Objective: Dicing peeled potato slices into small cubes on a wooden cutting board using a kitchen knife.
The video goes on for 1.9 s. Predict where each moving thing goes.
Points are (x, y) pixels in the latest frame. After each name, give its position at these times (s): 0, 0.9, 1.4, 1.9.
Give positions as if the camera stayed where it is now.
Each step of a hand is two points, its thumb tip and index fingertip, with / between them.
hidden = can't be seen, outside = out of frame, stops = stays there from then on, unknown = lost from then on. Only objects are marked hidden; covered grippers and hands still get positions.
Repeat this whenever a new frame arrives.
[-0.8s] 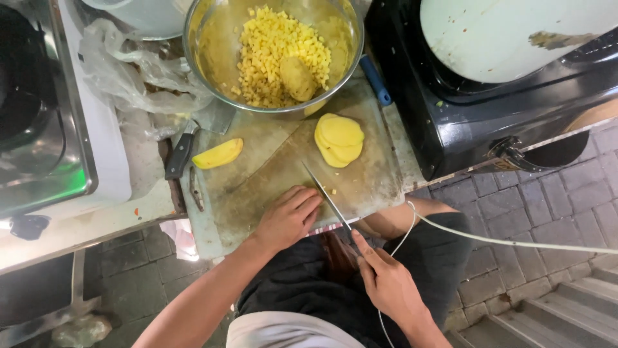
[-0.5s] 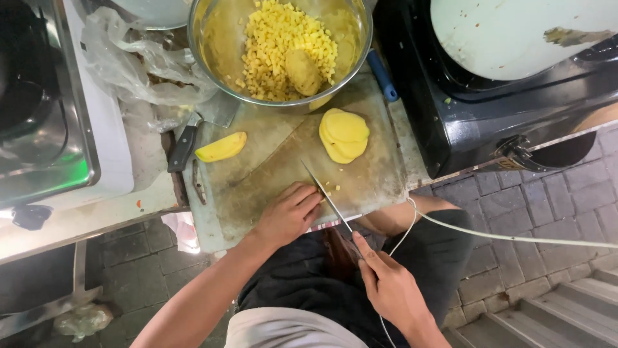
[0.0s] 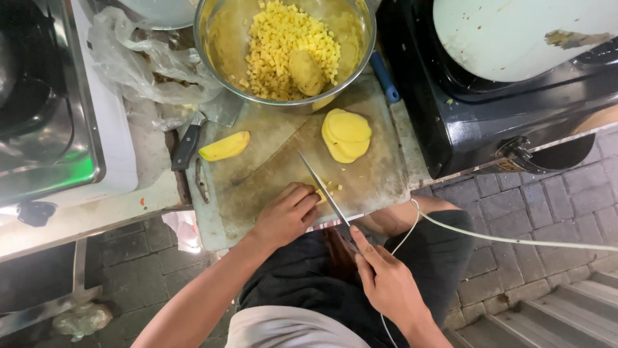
right hand: (359, 260)/(353, 228) (348, 248)/(341, 217) stops

